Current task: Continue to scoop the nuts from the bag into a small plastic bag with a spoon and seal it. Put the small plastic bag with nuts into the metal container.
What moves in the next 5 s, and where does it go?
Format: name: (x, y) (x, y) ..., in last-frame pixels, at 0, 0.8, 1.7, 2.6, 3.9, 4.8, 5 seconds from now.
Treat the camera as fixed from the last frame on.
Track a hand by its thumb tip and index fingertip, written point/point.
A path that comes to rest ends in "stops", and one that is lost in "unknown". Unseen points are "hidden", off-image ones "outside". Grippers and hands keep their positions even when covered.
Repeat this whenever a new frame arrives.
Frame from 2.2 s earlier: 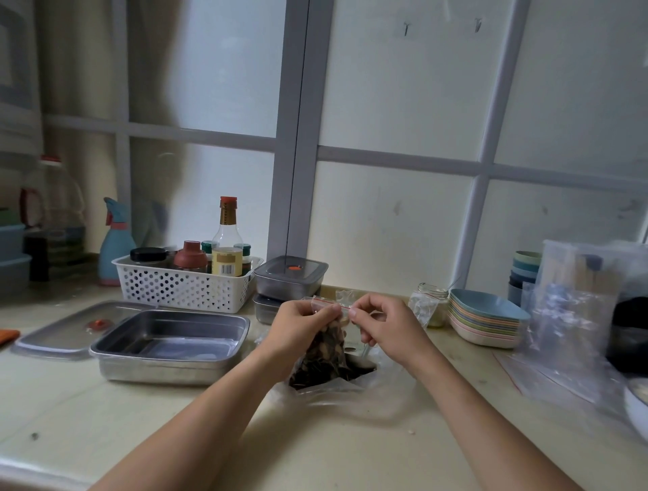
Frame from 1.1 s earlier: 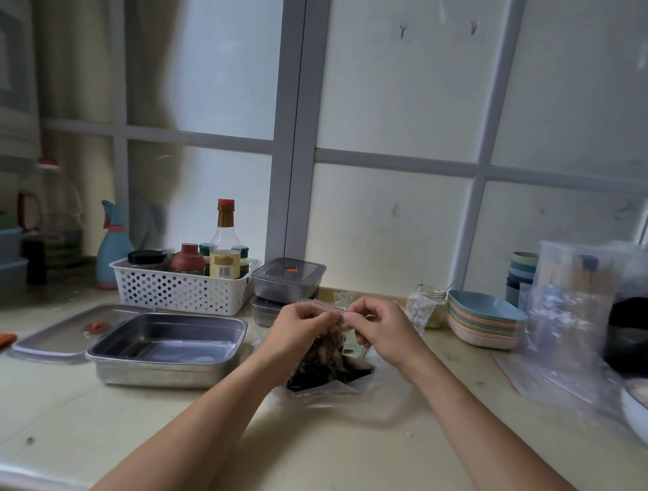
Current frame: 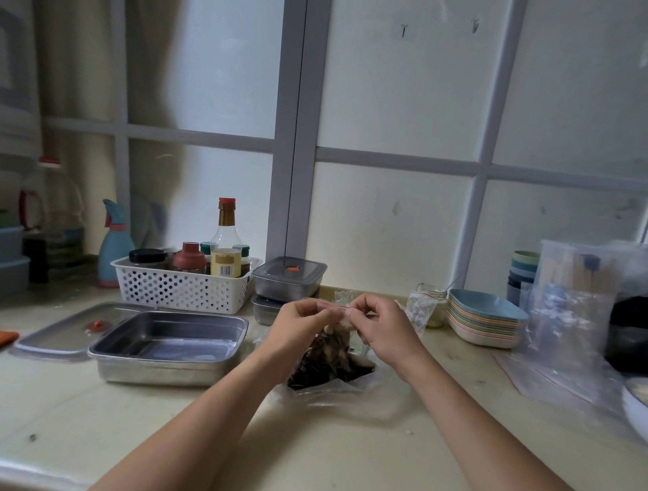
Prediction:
small clear zip bag of seeds: (330, 341) (330, 341) (324, 337) (322, 333) (327, 313) (214, 349) (220, 348)
left hand: (343, 313)/(343, 318) (341, 310)/(341, 317) (330, 310)/(329, 318) (321, 310)/(327, 319) (334, 309)/(328, 299) (234, 319)/(211, 330) (205, 325)/(210, 325)
right hand: (347, 310)/(350, 319) (344, 310)/(347, 320) (334, 310)/(339, 319) (344, 311)/(346, 321) (362, 338)/(342, 343) stops

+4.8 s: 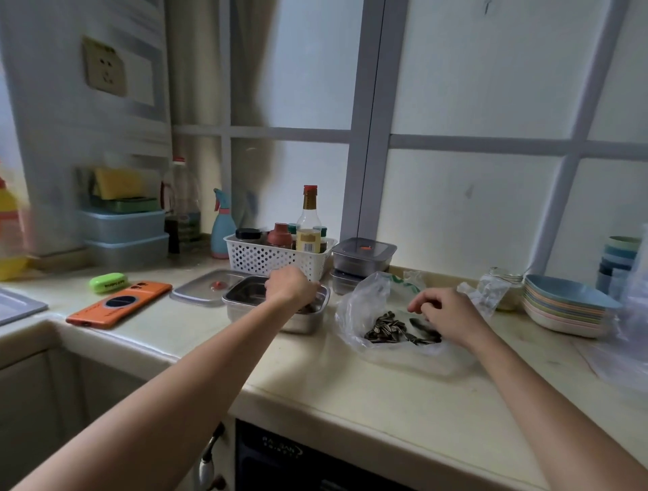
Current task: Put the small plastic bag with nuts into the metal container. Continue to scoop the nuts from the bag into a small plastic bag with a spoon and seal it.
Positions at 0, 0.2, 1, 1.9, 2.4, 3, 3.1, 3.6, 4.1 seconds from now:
small clear zip bag: (490, 293) (490, 293) (490, 287) (416, 274) (401, 283) (404, 288) stops
left hand: (319, 285)/(302, 293) (297, 289)/(301, 289) (390, 289)/(396, 291) (388, 292)/(394, 270) (391, 280)/(393, 278) (389, 287)/(401, 278) (392, 287)/(401, 278) (397, 276)/(403, 284) (411, 290)/(402, 290)
right hand: (428, 308)/(409, 313) (427, 308)/(408, 312) (477, 305)/(464, 293) (430, 291)/(411, 277) (432, 285)/(423, 284) (408, 276)/(410, 296) (404, 284)/(406, 296) (408, 278)/(402, 281) (416, 283)/(399, 279)

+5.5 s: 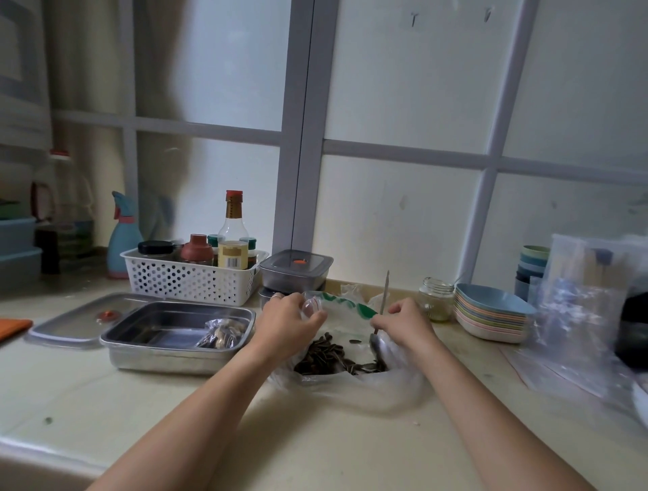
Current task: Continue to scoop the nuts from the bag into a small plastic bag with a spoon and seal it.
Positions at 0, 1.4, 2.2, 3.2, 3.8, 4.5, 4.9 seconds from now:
small clear zip bag: (311, 308) (316, 309) (303, 307) (347, 310) (324, 325) (334, 334) (336, 335)
long-handled metal spoon: (381, 317) (381, 282) (388, 286) (392, 298) (396, 302) (401, 301) (401, 297)
large translucent plastic bag with green print: (347, 359) (347, 359) (347, 359) (366, 358) (350, 360) stops
left hand: (324, 306)/(309, 317) (318, 300)/(314, 306) (301, 322)/(297, 301) (366, 319)/(352, 305) (323, 343)/(320, 317) (355, 342)/(334, 324) (356, 342)/(329, 342)
right hand: (371, 323)/(385, 315) (368, 278)/(379, 303) (379, 283)/(375, 304) (380, 293)/(374, 320) (390, 292)/(380, 316) (401, 285)/(389, 307) (399, 282)/(388, 306)

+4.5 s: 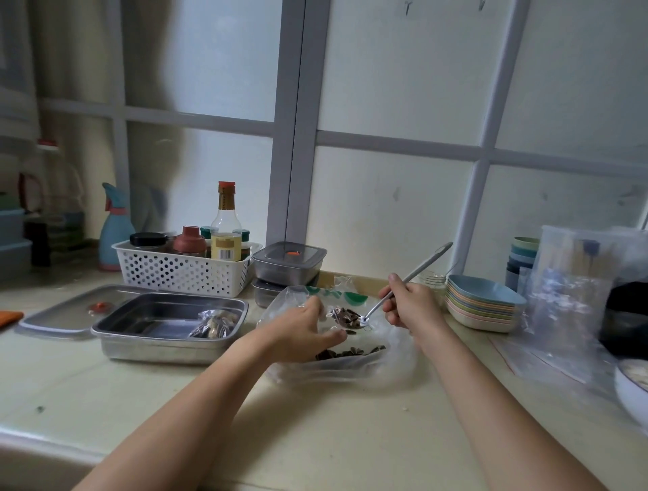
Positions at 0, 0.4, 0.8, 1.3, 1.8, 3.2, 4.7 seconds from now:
long-handled metal spoon: (393, 292) (393, 287) (386, 277) (383, 255) (371, 246) (389, 267) (384, 302)
left hand: (347, 331)/(326, 315) (347, 331)/(321, 332) (354, 325)/(321, 332) (355, 318)/(330, 319) (362, 326)/(331, 317) (352, 329)/(344, 323) (359, 321)/(345, 316)
right hand: (393, 276)/(381, 297) (390, 272)/(380, 296) (381, 264)/(374, 291) (372, 250)/(374, 270) (359, 245)/(365, 261) (381, 258)/(377, 279) (380, 288)/(373, 311)

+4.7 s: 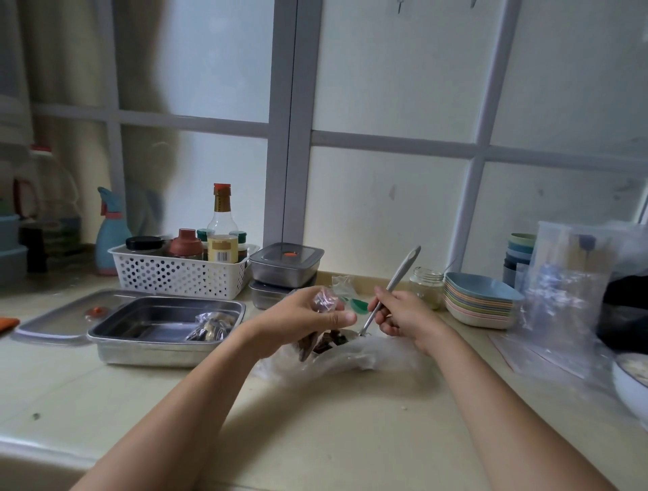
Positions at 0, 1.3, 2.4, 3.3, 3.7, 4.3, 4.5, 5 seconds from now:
small clear zip bag: (318, 324) (331, 327) (312, 312) (306, 319) (307, 319) (283, 357) (285, 357) (311, 316)
long-handled metal spoon: (382, 301) (380, 259) (384, 241) (353, 279) (352, 281) (358, 282) (357, 283) (371, 301)
large translucent plastic bag with green print: (342, 351) (342, 351) (342, 351) (334, 353) (331, 354) (328, 356) (327, 356) (340, 351)
left hand: (356, 321)/(342, 316) (358, 339)/(337, 322) (328, 292)/(317, 293) (299, 313)/(302, 303) (308, 318)/(309, 313) (285, 334)/(292, 343) (285, 333)/(295, 334) (303, 310)/(309, 313)
right hand: (377, 288)/(371, 310) (367, 255)/(365, 279) (368, 241)/(371, 255) (344, 275)/(345, 290) (342, 277)/(338, 293) (350, 276)/(351, 301) (351, 277)/(355, 305) (370, 299)/(365, 322)

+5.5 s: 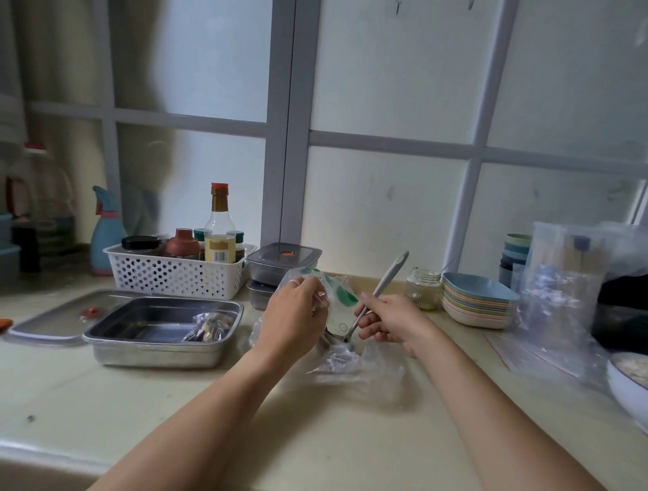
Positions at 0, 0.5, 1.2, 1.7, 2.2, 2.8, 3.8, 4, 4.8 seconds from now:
small clear zip bag: (319, 307) (317, 307) (320, 317) (330, 327) (332, 324) (325, 315) (325, 309) (345, 340) (325, 306)
long-handled metal spoon: (371, 300) (372, 308) (392, 286) (389, 277) (358, 258) (346, 251) (389, 250) (375, 276) (381, 296)
large translucent plastic bag with green print: (339, 347) (336, 345) (339, 350) (339, 350) (339, 350) (339, 350) (339, 350) (339, 350) (366, 336)
left hand: (321, 300)/(323, 297) (317, 299)/(318, 299) (325, 325)/(320, 279) (344, 334)/(333, 287) (355, 336)/(331, 289) (345, 312)/(318, 280) (335, 303)/(341, 309) (381, 367)/(368, 356) (349, 302)/(338, 315)
right hand: (364, 293)/(358, 315) (373, 295)/(362, 313) (394, 271)/(383, 293) (389, 263)/(380, 288) (348, 257)/(358, 278) (338, 251)/(346, 261) (377, 247)/(373, 266) (366, 274)/(363, 291) (370, 293)/(371, 317)

